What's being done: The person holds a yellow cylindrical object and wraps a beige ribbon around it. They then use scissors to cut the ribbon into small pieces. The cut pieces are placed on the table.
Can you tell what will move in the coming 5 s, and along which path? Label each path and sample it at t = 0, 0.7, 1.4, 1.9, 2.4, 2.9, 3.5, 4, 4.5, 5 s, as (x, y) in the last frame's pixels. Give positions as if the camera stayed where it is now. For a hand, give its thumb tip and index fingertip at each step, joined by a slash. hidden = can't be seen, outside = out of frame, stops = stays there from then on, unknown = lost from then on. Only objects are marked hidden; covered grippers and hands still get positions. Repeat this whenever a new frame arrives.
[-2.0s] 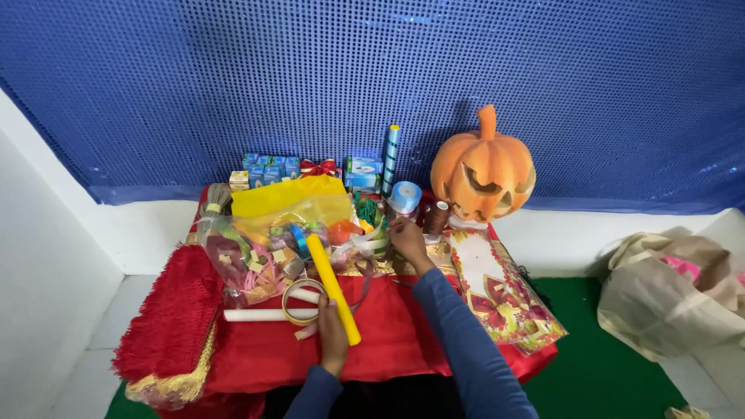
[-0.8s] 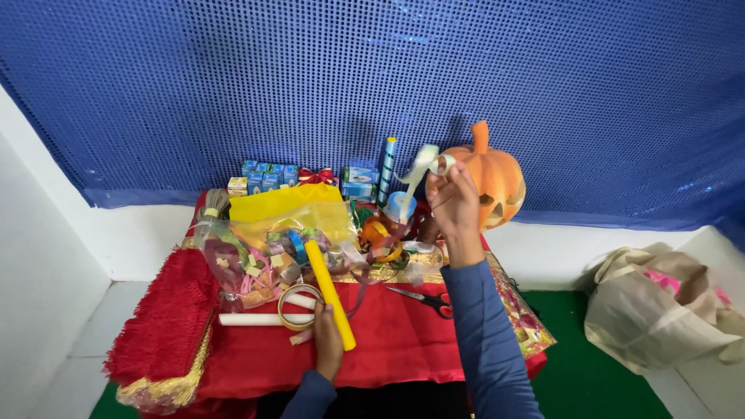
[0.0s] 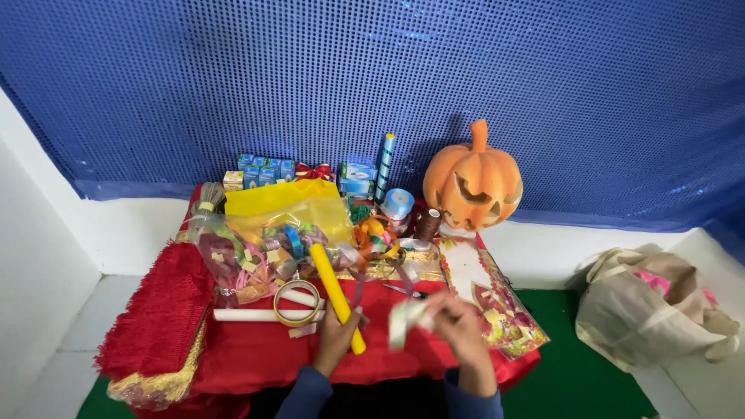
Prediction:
yellow cylindrical candle: (338, 298) (362, 310) (366, 313) (357, 308) (346, 302) (320, 297) (318, 298) (304, 300) (301, 302) (299, 304)
beige satin ribbon: (406, 315) (413, 311) (450, 291) (441, 304) (394, 325) (372, 327) (394, 337) (395, 334) (412, 325) (413, 315)
left hand: (359, 308)/(347, 307) (373, 332)/(374, 322) (378, 335)/(377, 326) (377, 324)/(368, 317) (370, 319)/(359, 308) (349, 310)/(335, 303) (347, 307)/(334, 299) (333, 304)/(321, 302) (328, 302)/(318, 304) (326, 303)/(317, 305)
right hand: (426, 316)/(429, 313) (431, 313)/(426, 316) (465, 302)/(465, 306) (433, 315)/(428, 301) (375, 354)/(369, 327) (403, 357)/(392, 338) (440, 373)/(432, 362) (462, 372)/(464, 378) (507, 352)/(508, 357) (518, 334)/(518, 326)

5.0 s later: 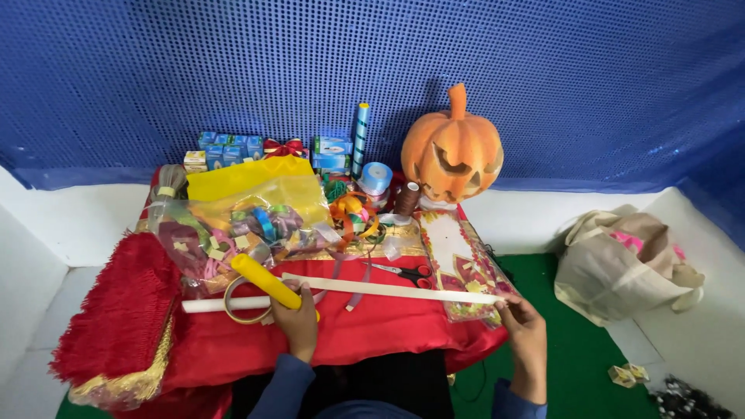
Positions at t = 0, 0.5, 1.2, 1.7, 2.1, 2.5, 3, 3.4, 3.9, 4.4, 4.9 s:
yellow cylindrical candle: (275, 287) (272, 289) (277, 290) (282, 289) (287, 285) (287, 285) (292, 282) (293, 277) (298, 275) (322, 278) (325, 274)
beige satin ribbon: (393, 291) (377, 312) (345, 323) (348, 323) (352, 326) (349, 325) (349, 322) (351, 323) (355, 321) (356, 327) (358, 331)
mauve ribbon strip: (363, 280) (363, 280) (360, 261) (343, 222) hidden hidden hidden hidden hidden hidden hidden
pale pink ribbon: (391, 248) (391, 248) (391, 248) (391, 248) (391, 248) (387, 233) (386, 220) (361, 200) (310, 210) (320, 213) (339, 211)
left hand: (304, 285)/(294, 287) (301, 290)/(292, 291) (307, 294)/(297, 291) (309, 294)/(300, 291) (310, 294)/(302, 288) (312, 294)/(304, 288) (313, 293)/(305, 285) (314, 291)/(307, 284) (320, 291)/(311, 285) (330, 297)/(325, 288) (331, 296)/(328, 287)
right hand: (499, 303)/(498, 295) (482, 373)/(466, 359) (371, 256)/(370, 263) (365, 216)/(373, 218) (402, 273)/(386, 218) (391, 252)/(382, 211) (389, 229)/(390, 218) (359, 202)/(371, 188) (323, 219)/(324, 216) (338, 216)/(335, 182) (358, 229)/(357, 212)

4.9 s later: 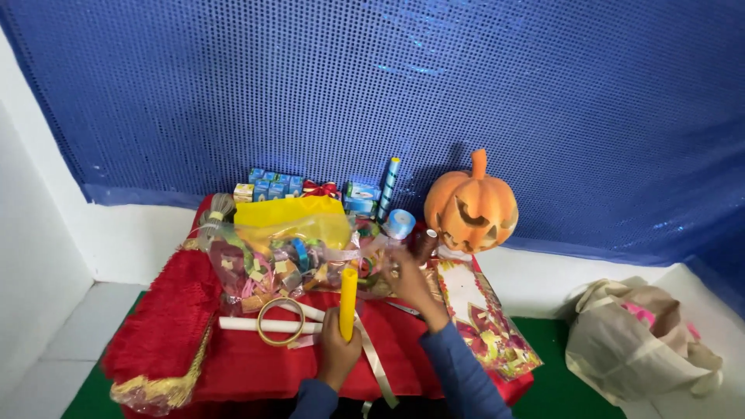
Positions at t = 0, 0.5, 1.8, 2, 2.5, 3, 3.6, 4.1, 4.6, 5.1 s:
yellow cylindrical candle: (348, 304) (355, 319) stops
beige satin ribbon: (375, 363) (372, 369) (357, 369) (362, 374) (359, 375) (356, 372) (357, 365) (358, 358) stops
left hand: (352, 326)/(350, 317) (356, 335)/(355, 322) (364, 326)/(361, 327) stops
right hand: (382, 265)/(383, 250) (363, 310)/(363, 310) (371, 321)/(368, 316) (370, 323)/(370, 322) (375, 328)/(374, 329) (376, 328)/(375, 330) (377, 328)/(377, 330) (378, 328)/(378, 331) (383, 328)/(382, 324) (380, 328)/(374, 319)

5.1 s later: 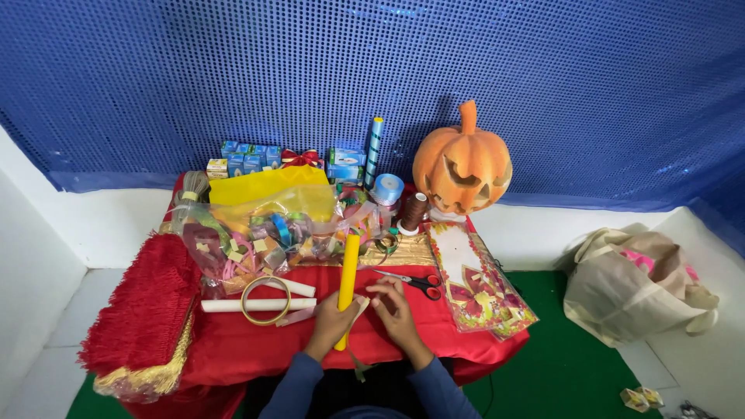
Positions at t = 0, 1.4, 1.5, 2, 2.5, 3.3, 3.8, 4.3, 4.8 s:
beige satin ribbon: (353, 328) (352, 331) (352, 331) (353, 342) (354, 347) (355, 348) (356, 346) (355, 355) (364, 368)
right hand: (374, 299)/(368, 290) (383, 293)/(385, 294) (381, 294)/(382, 294) (389, 288)/(389, 287) (488, 278)/(485, 267) (497, 281)/(489, 270) (405, 315)/(403, 314) (365, 402)/(367, 396) (383, 402)/(389, 401)

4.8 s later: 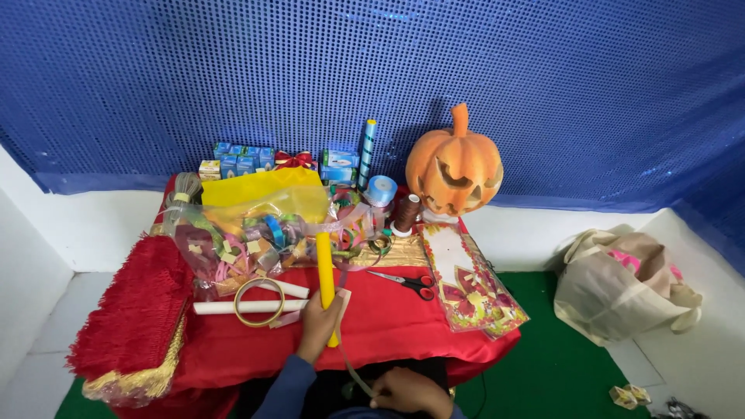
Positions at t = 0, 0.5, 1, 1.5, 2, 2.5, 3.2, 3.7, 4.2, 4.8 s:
yellow cylindrical candle: (327, 289) (335, 292) (332, 294) (340, 300) (328, 294) (321, 294) (319, 293) (345, 312) stops
beige satin ribbon: (353, 371) (382, 300) (369, 303) (358, 300) (350, 314) (350, 317) (349, 318) (362, 337) (365, 341) (363, 334)
left hand: (341, 293)/(341, 291) (347, 300)/(344, 282) (347, 297)/(345, 293) (350, 299)/(349, 298) (341, 292)/(342, 287) (346, 295)/(330, 293) (338, 296)/(329, 292) (350, 329)/(351, 321) (353, 333)/(355, 324) (362, 319)/(355, 318)
right hand: (372, 405)/(378, 404) (411, 308)/(405, 285) (377, 305)/(379, 275) (361, 326)/(353, 293) (361, 334)/(350, 329) (348, 338)/(349, 334) (364, 340)/(346, 333) (382, 295)/(368, 295) (367, 303)/(361, 292) (370, 308)/(374, 284)

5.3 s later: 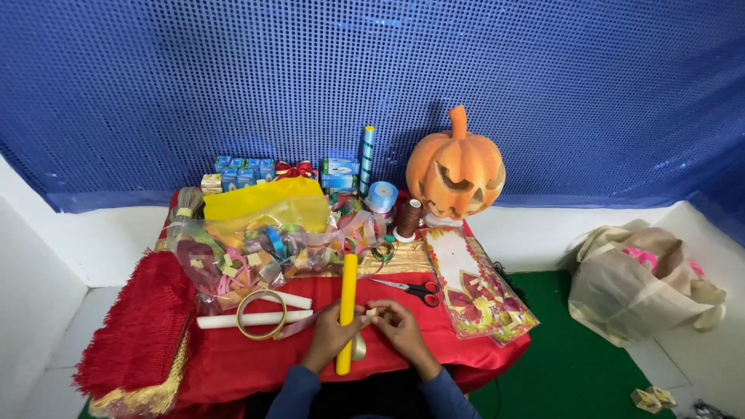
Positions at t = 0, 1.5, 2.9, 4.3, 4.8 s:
left hand: (367, 317)/(361, 312) (369, 319)/(365, 319) (371, 318)/(365, 320) (365, 327)/(356, 331) (365, 329)/(355, 333)
right hand: (371, 317)/(369, 304) (371, 314)/(369, 315) (372, 313)/(369, 313) (371, 318)/(370, 320) (373, 320)/(371, 322)

